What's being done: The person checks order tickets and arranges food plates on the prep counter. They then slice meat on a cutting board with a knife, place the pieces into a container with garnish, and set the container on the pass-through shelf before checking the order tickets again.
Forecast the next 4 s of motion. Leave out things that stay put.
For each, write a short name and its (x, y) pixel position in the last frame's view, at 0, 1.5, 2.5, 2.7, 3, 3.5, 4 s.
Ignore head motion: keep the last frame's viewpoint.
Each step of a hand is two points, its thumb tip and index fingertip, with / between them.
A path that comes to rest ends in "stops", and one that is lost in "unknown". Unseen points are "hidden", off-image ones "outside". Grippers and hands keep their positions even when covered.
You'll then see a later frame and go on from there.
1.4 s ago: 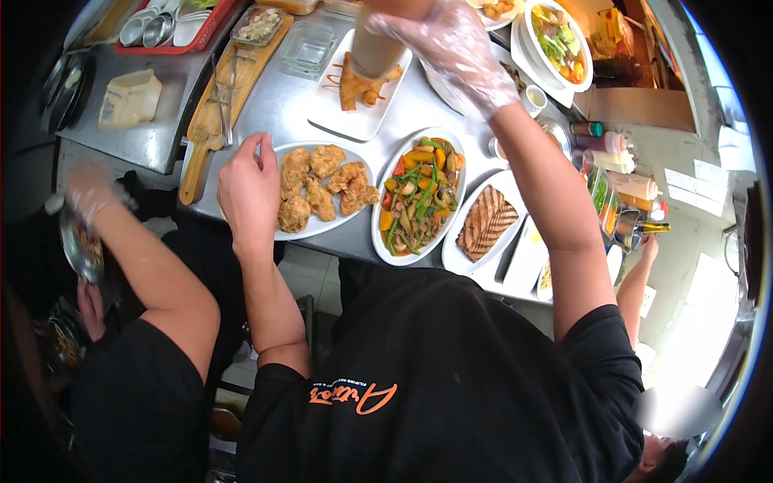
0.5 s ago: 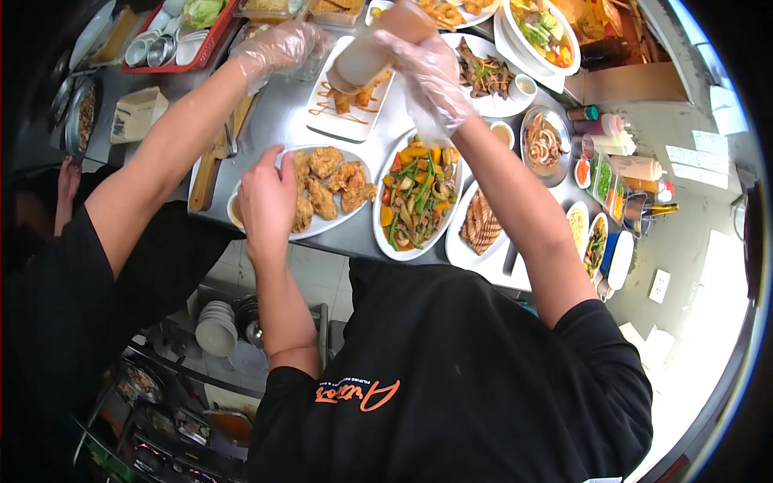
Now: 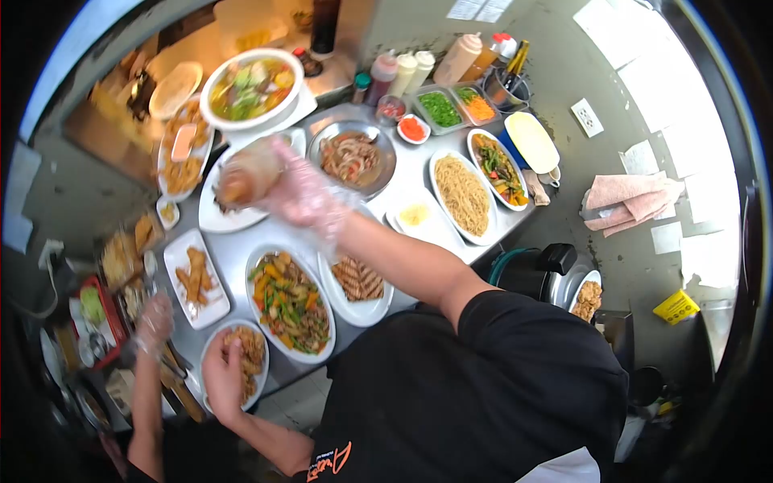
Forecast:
brown sauce squeeze bottle: (250, 174) (441, 62) stops
clear plastic tub of sesame seeds: hidden hidden (655, 253) (508, 273) (330, 316) (220, 316) (223, 320)
clear plastic lid: hidden hidden (662, 245) (511, 264) (330, 309) (222, 310) (219, 315)
left hand: (234, 343)/(227, 333) (701, 272)/(713, 264) (646, 244)/(655, 224) (473, 283)/(486, 241) (308, 342)/(325, 288) unknown
right hand: (283, 134)/(252, 149) (726, 283)/(725, 285) (658, 306)/(666, 281) (512, 338)/(528, 295) (364, 376)/(333, 340) (278, 378)/(240, 337) (307, 347)/(269, 349)

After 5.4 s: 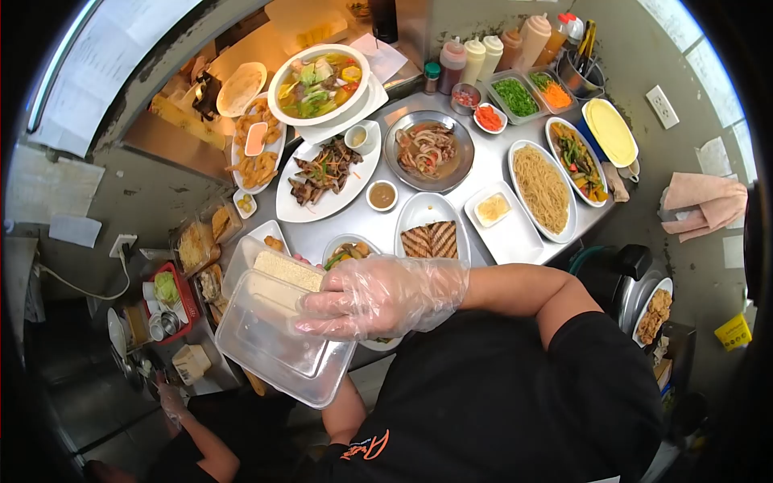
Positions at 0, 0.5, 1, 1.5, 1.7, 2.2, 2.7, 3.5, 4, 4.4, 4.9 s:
clear plastic tub of sesame seeds: hidden (295, 248) (272, 263) (275, 253) (278, 250) (266, 253) (235, 339) (233, 327) (231, 319) (276, 259) (715, 258)
clear plastic lid: (285, 338) (282, 195) (258, 220) (266, 203) (268, 204) (277, 211) (235, 226) (245, 228) (228, 213) (255, 260) (720, 253)
right hand: (348, 326)/(305, 325) (339, 227)/(329, 212) (305, 225)/(301, 219) (311, 215)/(306, 208) (311, 215)/(307, 208) (304, 207)/(305, 211) (258, 219)/(260, 224) (262, 221)/(264, 226) (244, 209)/(251, 215) (341, 246)/(316, 234) (704, 313)/(722, 297)

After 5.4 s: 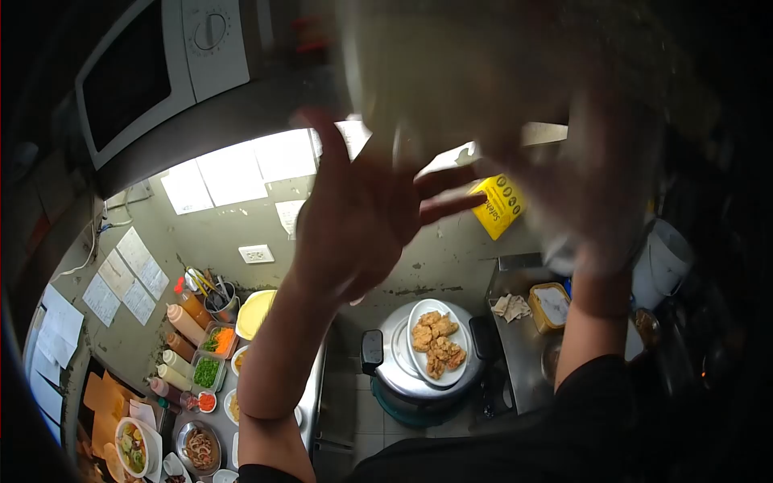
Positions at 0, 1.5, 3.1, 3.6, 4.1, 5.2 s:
white paper order ticket: (143, 413) (143, 413) (135, 459) outside outside (125, 408)
left hand: (324, 154)/(422, 135) outside outside outside outside outside/(199, 482)
right hand: (495, 177)/(480, 139) (152, 422)/(148, 421) (141, 443)/(133, 441) outside outside (125, 405)/(123, 400)

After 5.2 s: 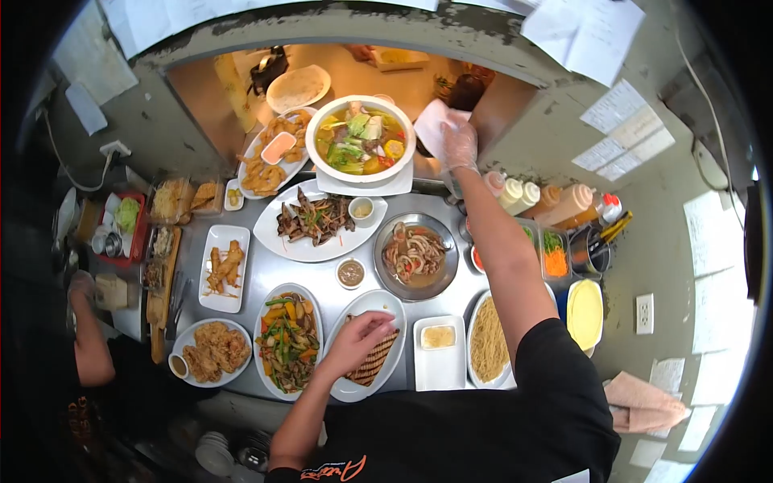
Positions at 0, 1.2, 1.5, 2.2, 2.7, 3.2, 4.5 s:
left hand: (387, 327)/(392, 318) outside outside outside outside outside outside
right hand: (442, 124)/(445, 118) outside outside outside outside outside outside

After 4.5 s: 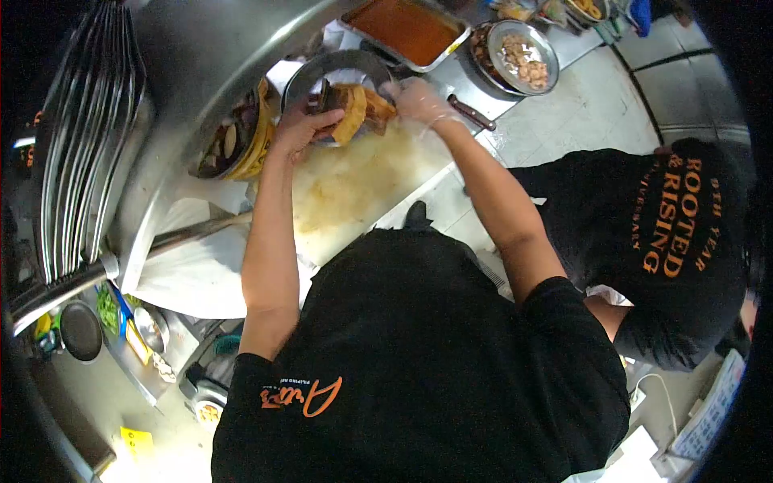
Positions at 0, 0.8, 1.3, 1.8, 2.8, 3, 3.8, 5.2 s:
shallow round steel bowl: (338, 92) (322, 91) (329, 89) stops
curved slab of pork belly: (345, 114) (330, 106) (399, 38) hidden hidden hidden hidden (348, 176)
browned slab of pork belly: (377, 109) (341, 94) (333, 87) stops
steel cleaver: hidden hidden hidden hidden hidden hidden (644, 1) (436, 122)
left hand: (340, 108)/(334, 99) (320, 120)/(296, 107) (469, 66)/(479, 77) (488, 30)/(492, 31) (525, 12)/(516, 14) (527, 14)/(518, 18) (472, 198)/(469, 204) (338, 177)/(325, 163)
right hand: (389, 93)/(402, 95) (508, 111)/(507, 110) (655, 11)/(656, 8) outside outside outside unknown

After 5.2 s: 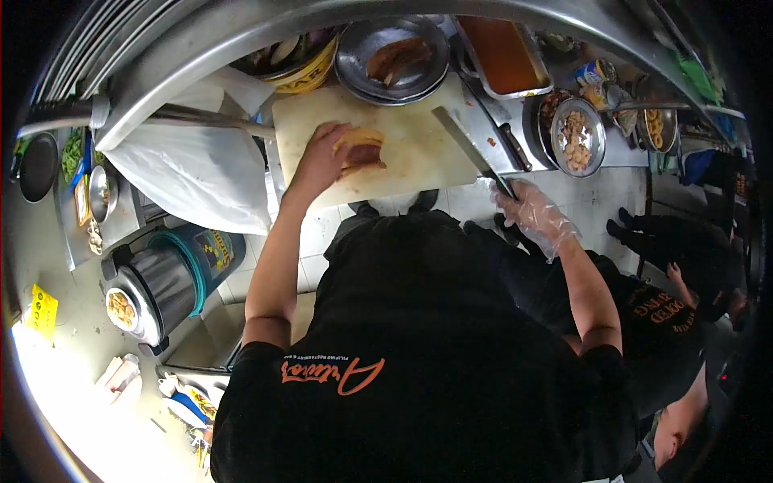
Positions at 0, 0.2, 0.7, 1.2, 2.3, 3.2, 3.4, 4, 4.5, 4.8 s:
curved slab of pork belly: (360, 150) (355, 149) (356, 138) (356, 136) (374, 150) (375, 144) (376, 139) (379, 140) (379, 140) (355, 138)
browned slab of pork belly: (399, 59) (399, 59) (399, 59) (399, 59) (399, 59) (399, 59) (399, 59) (408, 51) (451, 149) (434, 147)
steel cleaver: (469, 147) (455, 148) (369, 150) (393, 168) (406, 150) (377, 146) (350, 121) (450, 160) (493, 174) (482, 183)
left hand: (349, 145)/(346, 125) (339, 169)/(328, 154) (331, 160)/(331, 153) (307, 164)/(307, 157) (364, 155)/(358, 133) (361, 163)/(356, 142) (362, 164)/(357, 144) (409, 64)/(393, 38) (434, 164)/(443, 127) (395, 160)/(396, 129)
right hand: (495, 199)/(499, 191) (487, 185)/(499, 184) (411, 177)/(417, 170) (429, 190)/(432, 184) (438, 184)/(444, 178) (403, 174)/(416, 172) (373, 168)/(380, 157) (469, 198)/(478, 202) (503, 213)/(504, 214) (502, 225)/(501, 223)

